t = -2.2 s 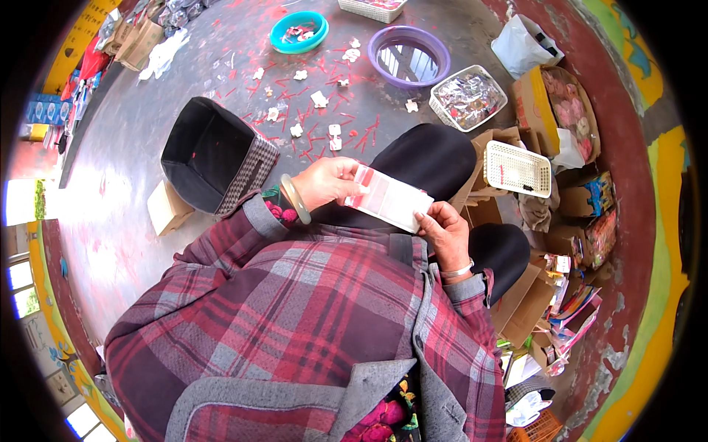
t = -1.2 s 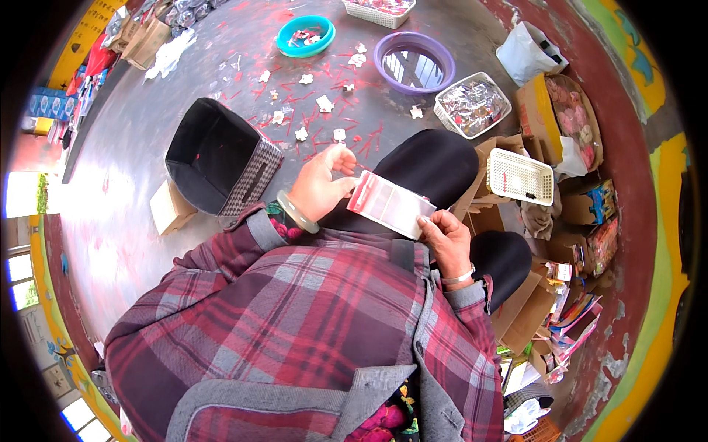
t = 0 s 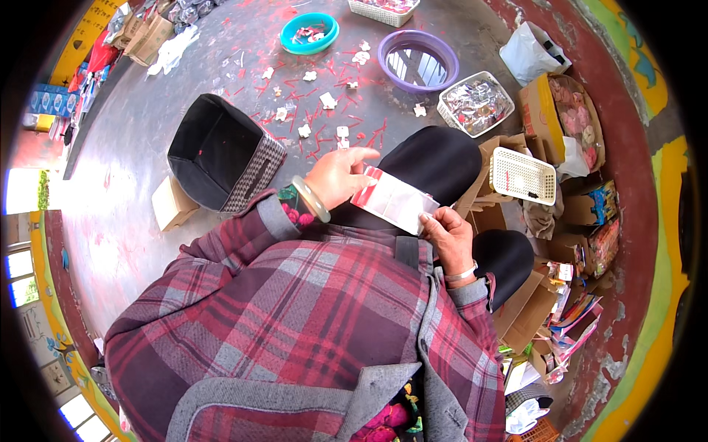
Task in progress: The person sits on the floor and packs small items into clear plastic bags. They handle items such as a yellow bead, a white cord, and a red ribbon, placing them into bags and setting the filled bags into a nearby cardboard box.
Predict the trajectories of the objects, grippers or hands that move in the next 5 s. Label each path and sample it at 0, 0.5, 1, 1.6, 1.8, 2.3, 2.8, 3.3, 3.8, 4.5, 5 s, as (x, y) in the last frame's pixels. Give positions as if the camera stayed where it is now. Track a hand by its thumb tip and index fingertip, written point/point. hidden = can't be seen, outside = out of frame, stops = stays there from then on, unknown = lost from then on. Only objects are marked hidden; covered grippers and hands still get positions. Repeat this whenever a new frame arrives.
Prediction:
left hand: (370, 183)/(375, 165) (380, 176)/(380, 173) (375, 178)/(385, 175) (382, 185)/(383, 171) (382, 177)/(382, 173) (380, 172)/(385, 169) (371, 184)/(378, 176) (371, 186)/(366, 178) (371, 183)/(370, 188) (377, 193)/(373, 197) (370, 195)/(364, 195)
right hand: (423, 217)/(429, 226) (424, 217)/(428, 226) (424, 217)/(428, 226) (424, 218)/(429, 226) (423, 219)/(430, 227) (423, 218)/(429, 226) (422, 220)/(427, 228) (421, 220)/(426, 228) (422, 221)/(426, 228) (424, 220)/(421, 210) (427, 216)/(423, 208)

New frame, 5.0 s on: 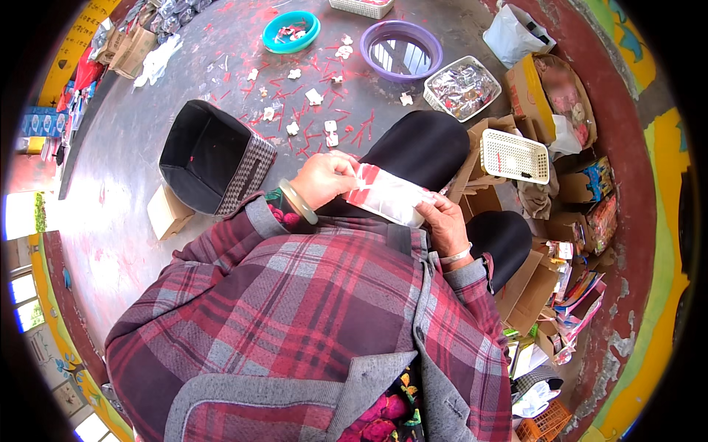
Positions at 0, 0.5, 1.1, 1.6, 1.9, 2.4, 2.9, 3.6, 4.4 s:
stack of clear plastic bags with red strips: (389, 196) (387, 194) (390, 196) (408, 215) stops
single clear plastic bag: (384, 192) (363, 182) (400, 151) (434, 187) (459, 221) (458, 225) (458, 235) (458, 240) (455, 218)
thin red strip: hidden hidden hidden (447, 170) (462, 185) (455, 191) hidden hidden hidden
left hand: (359, 184)/(353, 184) (330, 159)/(328, 162) (363, 133)/(366, 136) (438, 187)/(434, 187) (451, 201)/(449, 203) (447, 204)/(446, 204) (450, 209)/(449, 205) (454, 216)/(449, 217) (458, 205)/(450, 204)
right hand: (418, 201)/(413, 194) (414, 200)/(411, 194) (414, 195)/(412, 194) (494, 208)/(491, 184) (475, 223)/(472, 216) (481, 222)/(480, 219) (475, 228)/(475, 225) (469, 226)/(467, 222) (475, 215)/(468, 207)

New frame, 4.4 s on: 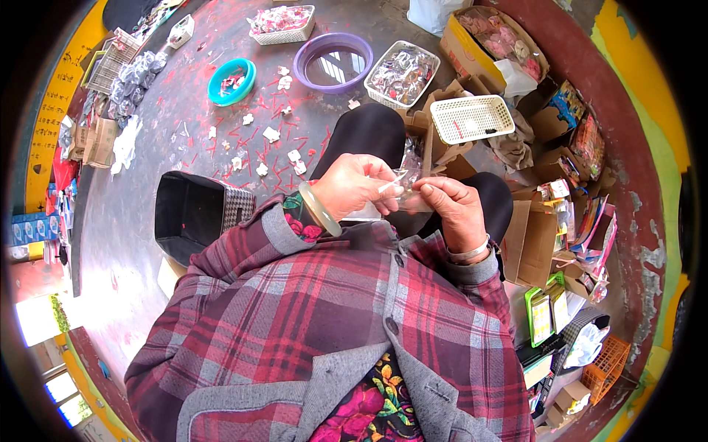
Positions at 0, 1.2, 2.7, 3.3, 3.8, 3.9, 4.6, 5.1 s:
single clear plastic bag: (407, 199) (401, 191) (393, 199) (398, 199) (409, 192) (415, 194) (420, 204) (422, 210)
left hand: (402, 186)/(397, 188) (391, 182)/(385, 183) (395, 199)/(383, 196) (386, 188)/(388, 181) (392, 187)/(388, 184) (394, 189)/(391, 186) (394, 193)/(394, 189) (397, 198)/(396, 195)
right hand: (426, 188)/(417, 184) (424, 191)/(424, 169) (414, 209)/(405, 194) (407, 223)/(410, 219) (554, 211)/(552, 206) (539, 226)/(537, 221) (500, 215)/(503, 215) (548, 229)/(546, 225)

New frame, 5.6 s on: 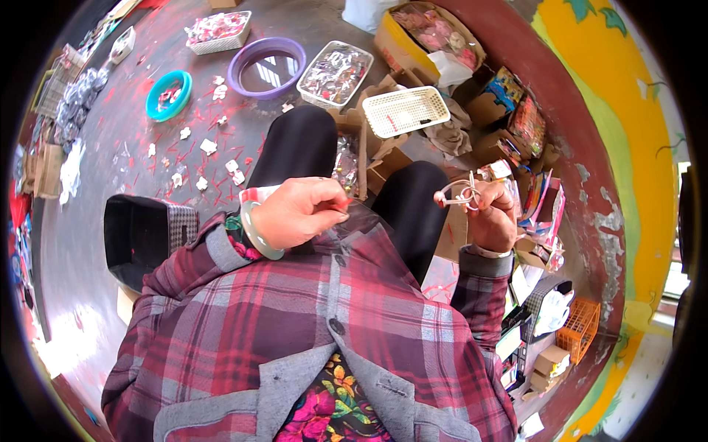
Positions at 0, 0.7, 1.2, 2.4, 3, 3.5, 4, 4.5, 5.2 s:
single clear plastic bag: (356, 225) (355, 233) (365, 250) (344, 197) (345, 200) (347, 203) (348, 210) (349, 211) (351, 204)
white cord bracelet with beads: (460, 194) (366, 191) (359, 201) (367, 177) (361, 182) (361, 186) (358, 194) (351, 203) (353, 204)
thin red strip: hidden hidden hidden (341, 176) (348, 178) (354, 180) (358, 186) stops
left hand: (340, 217)/(338, 212) (347, 223)/(345, 216) (328, 225)/(325, 222) (340, 187)/(333, 179) (344, 194)/(339, 186) (340, 185)/(348, 179) (346, 193)/(352, 190) (351, 188)/(358, 193) (341, 183)/(356, 187)
right hand: (487, 207)/(484, 207) (395, 193)/(391, 169) (385, 188)/(371, 182) (383, 182)/(380, 168) (375, 186)/(374, 172) (381, 193)/(380, 181) (374, 197)/(378, 192) (368, 202)/(372, 196) (533, 191)/(509, 189)

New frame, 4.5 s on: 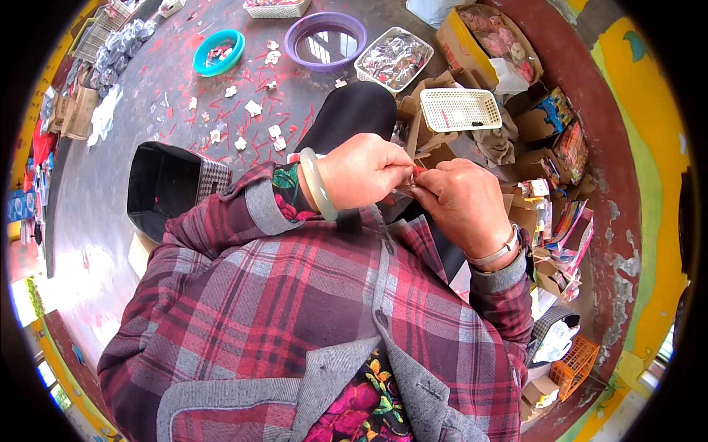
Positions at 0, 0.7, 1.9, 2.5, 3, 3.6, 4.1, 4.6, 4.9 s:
single clear plastic bag: (403, 194) (407, 188) (410, 197) (411, 193) (410, 194) (420, 189) (417, 186) (406, 160) (404, 154)
white cord bracelet with beads: (407, 187) (409, 188) (411, 199) (413, 195) (407, 199) (420, 196) (416, 196) (410, 167) (409, 160)
thin red strip: (419, 172) (421, 173) (430, 182) (430, 176) (431, 175) (444, 161) (439, 155) (419, 119) (413, 114)
left hand: (410, 172)/(414, 179) (402, 165)/(414, 172) (413, 176)/(425, 184) (411, 164)/(424, 172) (413, 164)/(428, 171) (421, 176)/(432, 172) (414, 170)/(422, 175) (401, 138)/(413, 150) (395, 132)/(408, 142)
right hand: (424, 189)/(428, 184) (574, 215)/(552, 208) (434, 209)/(433, 194) (428, 208)/(439, 178) (425, 208)/(429, 195) (436, 189)/(439, 183) (438, 183)/(444, 169) (446, 170)/(437, 167) (417, 183)/(412, 187)

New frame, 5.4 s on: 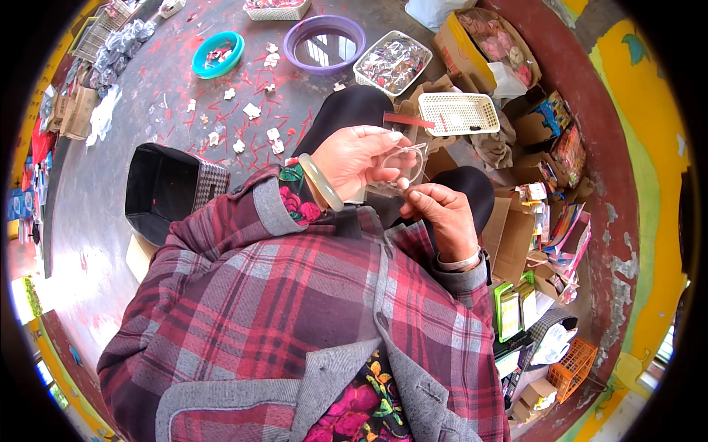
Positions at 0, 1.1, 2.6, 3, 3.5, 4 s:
single clear plastic bag: (398, 160) (409, 184) (424, 189) (420, 183) stops
white cord bracelet with beads: (403, 164) (411, 187) (427, 195) (415, 189) stops
thin red strip: (408, 120) (428, 168) (437, 182) (472, 192) (513, 288) (474, 306)
left hand: (392, 133)/(407, 142) (406, 162)/(419, 170) (416, 183)/(428, 182) (409, 167)/(425, 174) (401, 162)/(419, 168) (402, 161)/(420, 166)
right hand: (416, 192)/(408, 194) (456, 173)/(446, 174) (447, 185)/(450, 183) (499, 200)/(500, 194) (516, 292)/(517, 289) (481, 308)/(479, 307)

